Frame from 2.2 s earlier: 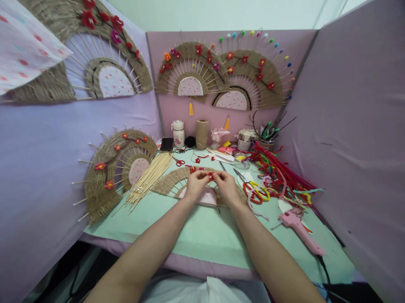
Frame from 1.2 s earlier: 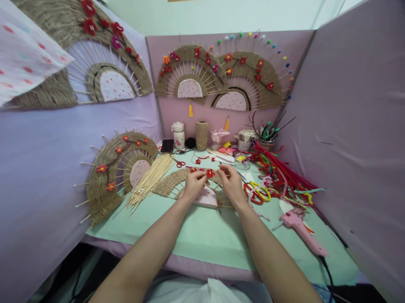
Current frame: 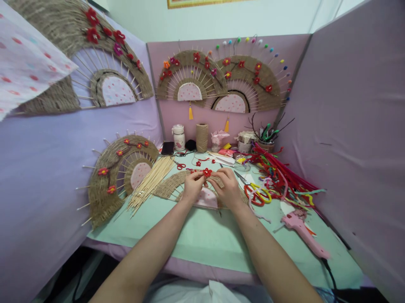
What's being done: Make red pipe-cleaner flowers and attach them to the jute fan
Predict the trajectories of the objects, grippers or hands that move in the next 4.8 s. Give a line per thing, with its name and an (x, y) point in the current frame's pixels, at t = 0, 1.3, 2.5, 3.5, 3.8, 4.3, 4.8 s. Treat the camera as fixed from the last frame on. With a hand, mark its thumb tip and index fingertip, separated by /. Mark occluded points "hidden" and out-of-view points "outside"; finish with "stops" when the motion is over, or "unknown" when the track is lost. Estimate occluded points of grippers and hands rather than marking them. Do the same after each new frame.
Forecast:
red pipe-cleaner flower: (207, 173) (212, 179) (210, 174) (211, 177) stops
left hand: (208, 175)/(209, 177) (214, 179)/(212, 184) (210, 176)/(211, 181) (209, 179)/(213, 179) (210, 178)/(213, 182) (212, 184)/(214, 185) (213, 180)/(214, 181)
right hand: (212, 180)/(211, 175) (216, 179)/(214, 180) (216, 178)/(212, 175) (215, 177)/(215, 182) (217, 174)/(215, 181) (215, 177)/(217, 182) (220, 171)/(215, 174)

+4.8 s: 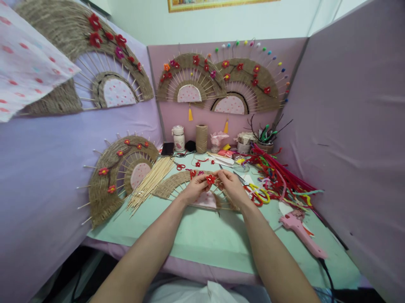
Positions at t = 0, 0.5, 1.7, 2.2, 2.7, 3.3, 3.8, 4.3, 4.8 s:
red pipe-cleaner flower: (211, 179) (206, 172) (208, 174) (210, 177) (211, 177) (209, 175) (210, 176) (210, 176) (211, 179)

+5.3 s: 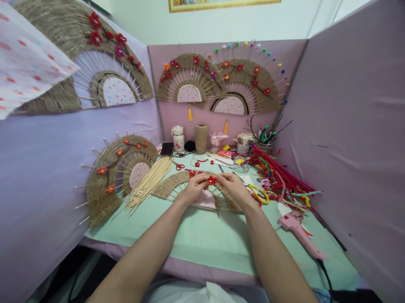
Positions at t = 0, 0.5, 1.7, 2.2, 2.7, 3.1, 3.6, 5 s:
red pipe-cleaner flower: (212, 181) (215, 186) (210, 179) (207, 181) (205, 178) (205, 179) (212, 188) (209, 189)
left hand: (209, 183)/(212, 186) (211, 187)/(216, 189) (210, 179)/(211, 181) (209, 179)/(207, 181) (208, 176)/(206, 179) (208, 178)/(206, 181) (213, 187)/(211, 191) (211, 190)/(211, 190)
right hand: (216, 175)/(214, 180) (214, 180)/(216, 185) (214, 177)/(214, 182) (211, 178)/(211, 183) (208, 179)/(208, 185) (209, 181)/(210, 185) (212, 183)/(213, 188) (212, 188)/(210, 186)

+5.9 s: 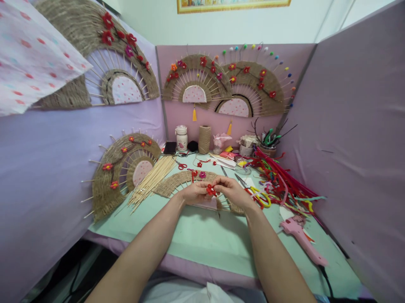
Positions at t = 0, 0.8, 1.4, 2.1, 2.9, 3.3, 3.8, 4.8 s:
red pipe-cleaner flower: (211, 190) (207, 174) (211, 179) (214, 188) (215, 187) (208, 172) (211, 175) (206, 172)
left hand: (211, 190)/(211, 191) (208, 175)/(208, 176) (211, 180)/(211, 179) (211, 185)/(216, 189) (210, 185)/(215, 186) (208, 175)/(208, 175) (213, 178)/(211, 179) (206, 174)/(206, 173)
right hand: (214, 188)/(213, 187) (217, 174)/(216, 178) (215, 178)/(215, 181) (215, 184)/(215, 186) (218, 180)/(215, 181) (214, 179)/(213, 177) (215, 179)/(212, 178) (213, 177)/(211, 180)

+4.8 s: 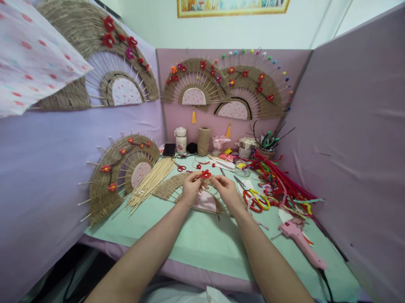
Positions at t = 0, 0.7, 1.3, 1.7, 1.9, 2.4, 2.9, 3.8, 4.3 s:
red pipe-cleaner flower: (206, 174) (210, 177) (212, 181) (213, 182) (212, 179) (213, 182) (212, 179) (207, 175) (206, 177)
left hand: (206, 176)/(206, 174) (208, 179)/(210, 179) (209, 182)/(213, 182) (212, 183)/(215, 183) (210, 180)/(212, 179) (212, 183)/(216, 182) (210, 180)/(213, 180) (208, 178)/(208, 178) (208, 180)/(209, 179)
right hand: (213, 179)/(211, 182) (213, 180)/(210, 183) (214, 179)/(216, 177) (215, 180)/(215, 181) (218, 176)/(216, 176) (215, 181)/(216, 181) (218, 176)/(219, 176) stops

